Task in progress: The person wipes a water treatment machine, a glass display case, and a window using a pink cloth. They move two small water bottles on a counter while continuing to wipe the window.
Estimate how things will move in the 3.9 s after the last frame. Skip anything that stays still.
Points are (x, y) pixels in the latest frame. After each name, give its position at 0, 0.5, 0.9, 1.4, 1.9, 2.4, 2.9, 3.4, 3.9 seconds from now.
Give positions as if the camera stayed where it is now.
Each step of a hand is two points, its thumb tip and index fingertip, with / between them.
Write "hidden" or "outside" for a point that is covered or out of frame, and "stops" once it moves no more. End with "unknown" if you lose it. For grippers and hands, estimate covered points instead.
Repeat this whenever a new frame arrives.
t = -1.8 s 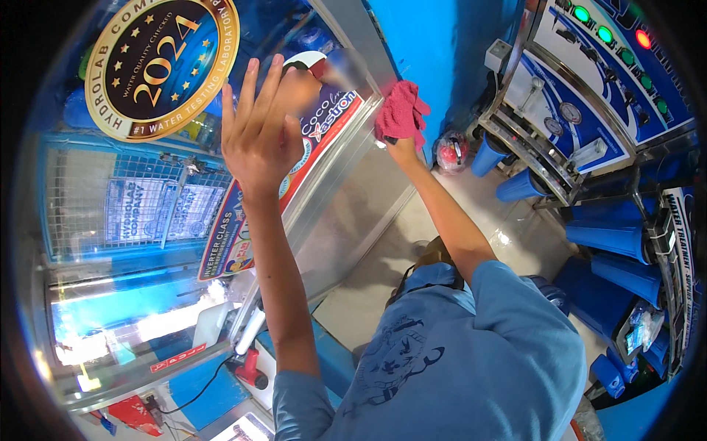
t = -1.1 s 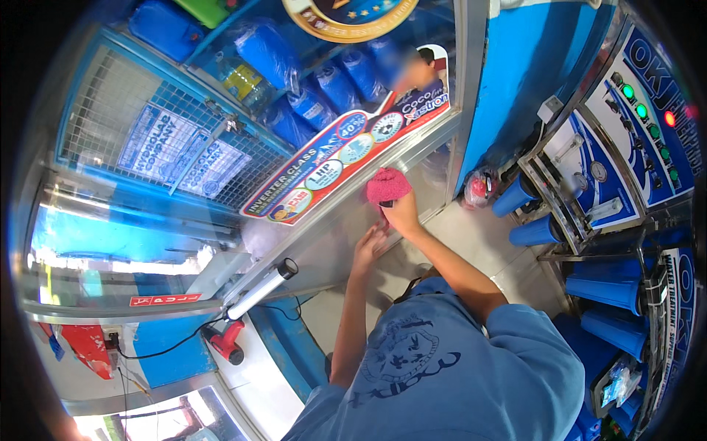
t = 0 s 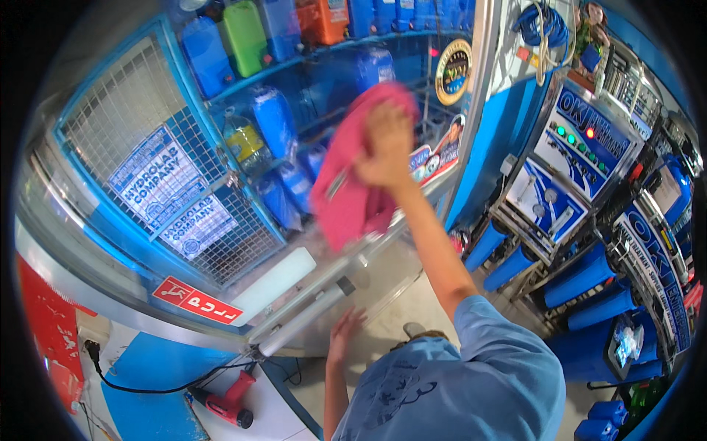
pink cloth: (353, 171) (339, 1) (267, 210) hidden (56, 118) (53, 133) (224, 306) (272, 303) (314, 359)
left hand: (352, 318)/(354, 307) (342, 326)/(347, 314) (352, 320)/(358, 308) (341, 308)/(346, 295) (340, 317)/(343, 301) (338, 322)/(345, 307) (324, 333)/(326, 317) (324, 346)/(319, 331) (328, 378)/(323, 360)
right hand: (351, 150)/(362, 115) (234, 37)/(260, 19) (266, 245)/(225, 225) unknown

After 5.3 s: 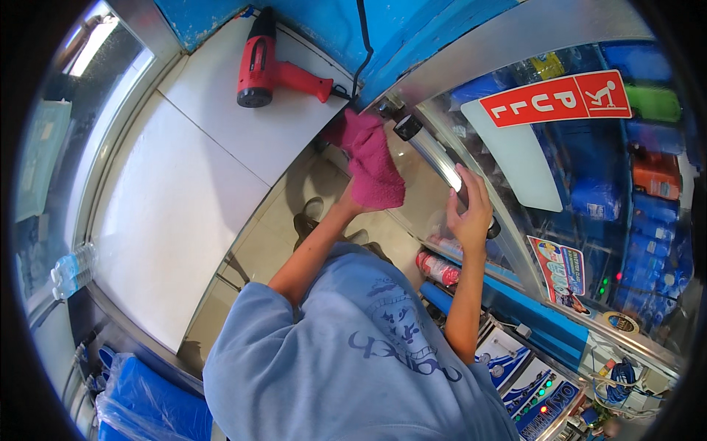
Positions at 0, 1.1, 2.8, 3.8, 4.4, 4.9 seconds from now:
pink cloth: (368, 158) (375, 128) (384, 149) (359, 175) (415, 141) (461, 196)
left hand: (384, 204)/(388, 179) (398, 145)/(404, 134) (388, 171)/(400, 151) (384, 197)/(388, 169) (433, 169)/(442, 158) (483, 231)/(490, 217)
right hand: (454, 192)/(460, 166) (454, 188)/(459, 165) (391, 196)/(411, 171) (381, 211)/(394, 174) (396, 188)/(410, 165) (452, 226)/(455, 215)

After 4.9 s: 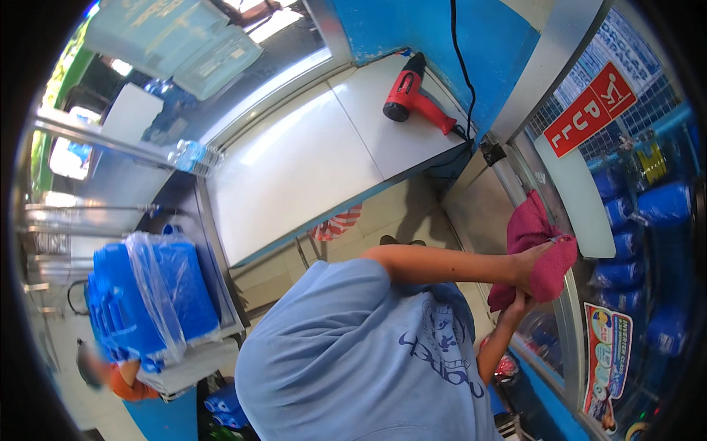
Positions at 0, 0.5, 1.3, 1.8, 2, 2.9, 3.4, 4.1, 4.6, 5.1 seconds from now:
pink cloth: (536, 251) (541, 312) (537, 312) (490, 272) (497, 285) (482, 197) (528, 281) (486, 189) (534, 300) (554, 382)
left hand: (545, 291)/(556, 277) (550, 359)/(559, 351) (533, 320)/(535, 321) (500, 279)/(503, 271) (508, 292)/(512, 286) (504, 205)/(507, 208) (526, 296)/(521, 303) (478, 180)/(480, 181) (529, 280)/(536, 273) (552, 376)/(556, 376)
right hand: (519, 281)/(526, 274) (519, 352)/(526, 340) (533, 318)/(537, 307) (498, 301)/(514, 292) (506, 308)/(515, 299) (512, 297)/(512, 289) (519, 296)/(516, 289) (496, 202)/(494, 196) (540, 319)/(540, 312) (553, 404)/(558, 398)

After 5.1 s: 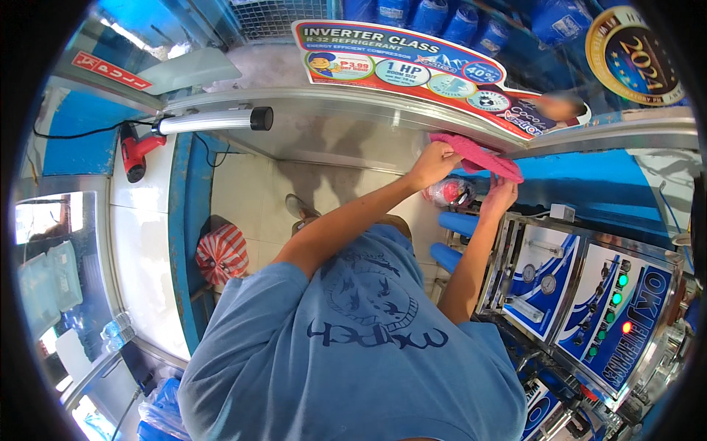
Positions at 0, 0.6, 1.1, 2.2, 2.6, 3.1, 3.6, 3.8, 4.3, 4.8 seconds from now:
pink cloth: (477, 155) (342, 121) (362, 130) (372, 137) (323, 130) (261, 141) (361, 140) (325, 126) (310, 143) (359, 148)
left hand: (460, 156)/(466, 151) (301, 117)/(304, 109) (322, 133)/(326, 134) (329, 124)/(334, 128) (284, 132)/(287, 133) (244, 150)/(246, 148) (292, 134)/(310, 133) (251, 132)/(265, 129) (258, 163)/(268, 164) (309, 148)/(314, 152)
right hand: (509, 170)/(508, 162) (361, 128)/(354, 122) (409, 138)/(405, 130) (406, 137)/(404, 131) (350, 126)/(345, 124) (313, 126)/(308, 122) (389, 126)/(389, 119) (343, 118)/(342, 115) (367, 125)/(345, 112) (396, 169)/(402, 153)

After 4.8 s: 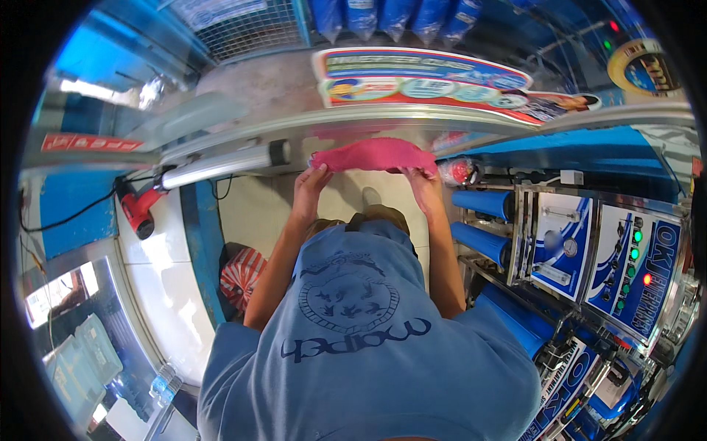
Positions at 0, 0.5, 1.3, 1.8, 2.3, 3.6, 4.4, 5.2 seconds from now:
pink cloth: (373, 155) (474, 154) (515, 131) (576, 132) (524, 145) (495, 154) (475, 164) (456, 162)
left hand: (324, 167)/(330, 169) (474, 177)/(473, 173) (480, 169)/(485, 158) (518, 212)/(529, 205) (486, 186)/(490, 181) (431, 149)/(446, 145) (415, 160)/(435, 174) (435, 164)/(443, 162)
right hand: (413, 168)/(415, 151) (484, 150)/(472, 142) (513, 106)/(529, 98) (550, 109)/(570, 99) (510, 110)/(530, 103) (473, 157)/(500, 136) (483, 161)/(502, 144) (466, 133)/(482, 129)

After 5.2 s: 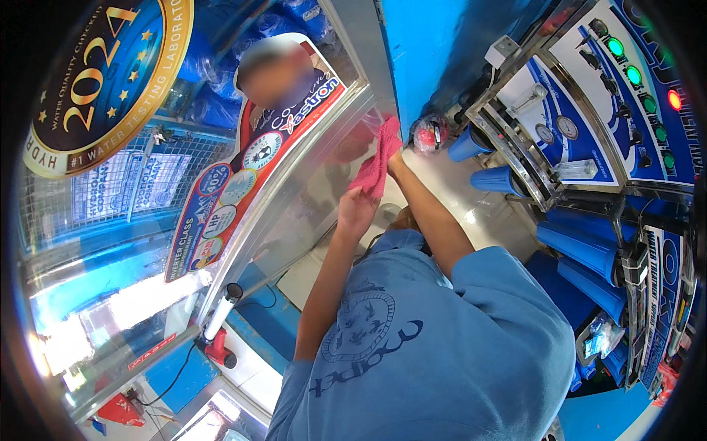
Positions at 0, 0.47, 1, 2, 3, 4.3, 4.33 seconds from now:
pink cloth: (378, 161) (396, 132) (308, 193) (244, 301) (248, 286) (220, 320) (219, 322)
left hand: (358, 184)/(367, 173) (372, 188)/(379, 175) (283, 223)/(278, 213) (252, 297)/(259, 288) (241, 280)/(247, 272) (217, 313)/(213, 313) (215, 314)/(211, 315)
right hand: (364, 128)/(374, 109) (377, 119)/(385, 100) (321, 174)/(321, 153) (247, 307)/(239, 301) (218, 312)/(206, 315) stops

